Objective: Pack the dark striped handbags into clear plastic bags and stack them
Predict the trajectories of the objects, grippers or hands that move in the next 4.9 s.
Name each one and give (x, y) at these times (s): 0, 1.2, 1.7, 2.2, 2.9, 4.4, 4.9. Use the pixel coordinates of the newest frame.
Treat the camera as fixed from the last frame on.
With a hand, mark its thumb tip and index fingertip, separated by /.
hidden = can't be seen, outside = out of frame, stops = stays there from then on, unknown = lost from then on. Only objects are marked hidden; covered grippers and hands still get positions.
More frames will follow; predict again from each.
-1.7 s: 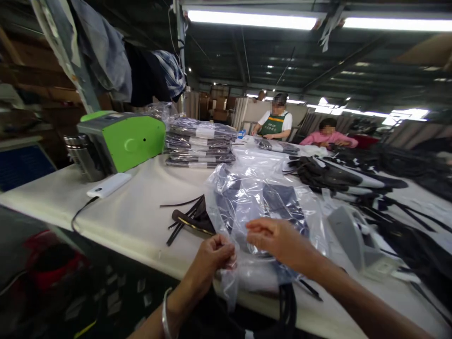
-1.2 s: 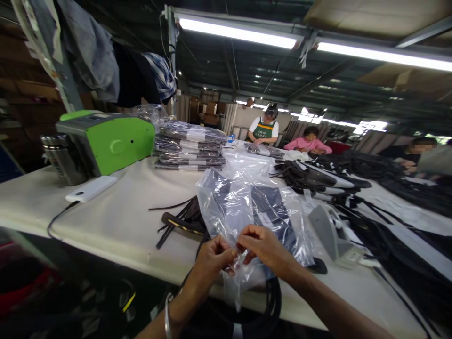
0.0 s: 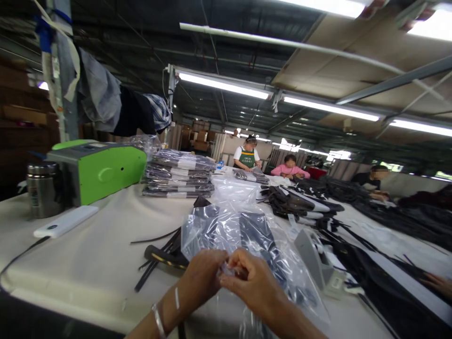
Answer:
clear plastic bag: (244, 252) (256, 174) (230, 175) (236, 183) (233, 196) hidden hidden
right hand: (228, 281)/(231, 273) (324, 158)/(326, 166) (279, 206)/(277, 207) (275, 173)/(277, 174) (258, 213)/(258, 219) unknown

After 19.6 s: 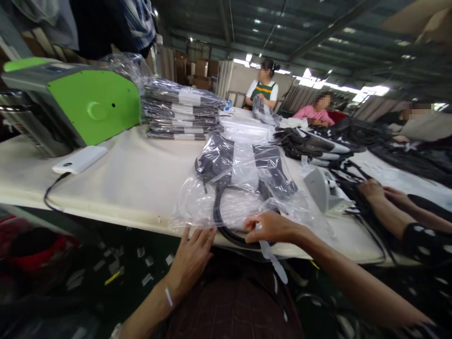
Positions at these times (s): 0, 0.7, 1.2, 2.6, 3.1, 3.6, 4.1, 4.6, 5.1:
clear plastic bag: (246, 186) (249, 189) (247, 191) (248, 191) (250, 183) (252, 174) (237, 178) (237, 179) (239, 187)
dark handbag with pale stripe: (244, 169) (254, 170) (252, 168) (251, 167) (253, 163) (255, 158) (239, 171) (238, 172) (242, 174)
left hand: (210, 245)/(216, 228) (243, 252)/(246, 247) (248, 234)/(249, 226) (180, 220)/(188, 206) unknown
right hand: (245, 240)/(243, 230) (243, 226)/(238, 222) (260, 240)/(249, 236) (311, 227)/(321, 216) unknown

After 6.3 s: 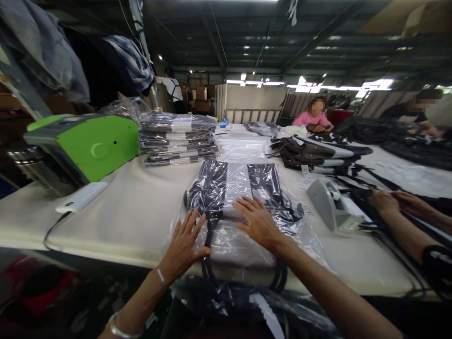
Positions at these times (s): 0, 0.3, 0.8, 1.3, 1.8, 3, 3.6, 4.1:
clear plastic bag: (240, 217) (238, 213) (237, 222) (240, 221) (239, 222) (236, 218) (235, 217) (236, 207)
left hand: (209, 249)/(204, 216) (209, 252)/(204, 218) (202, 256)/(202, 229) (254, 305)/(257, 268) (262, 283)/(269, 274) (255, 274)/(252, 272) (252, 298)/(244, 298) (224, 163)/(222, 157)
right hand: (238, 223)/(233, 207) (227, 212)/(225, 197) (255, 238)/(248, 220) (262, 297)/(253, 287) (257, 291)/(250, 288) (268, 246)/(265, 257) (249, 229)/(245, 227) (245, 172)/(250, 165)

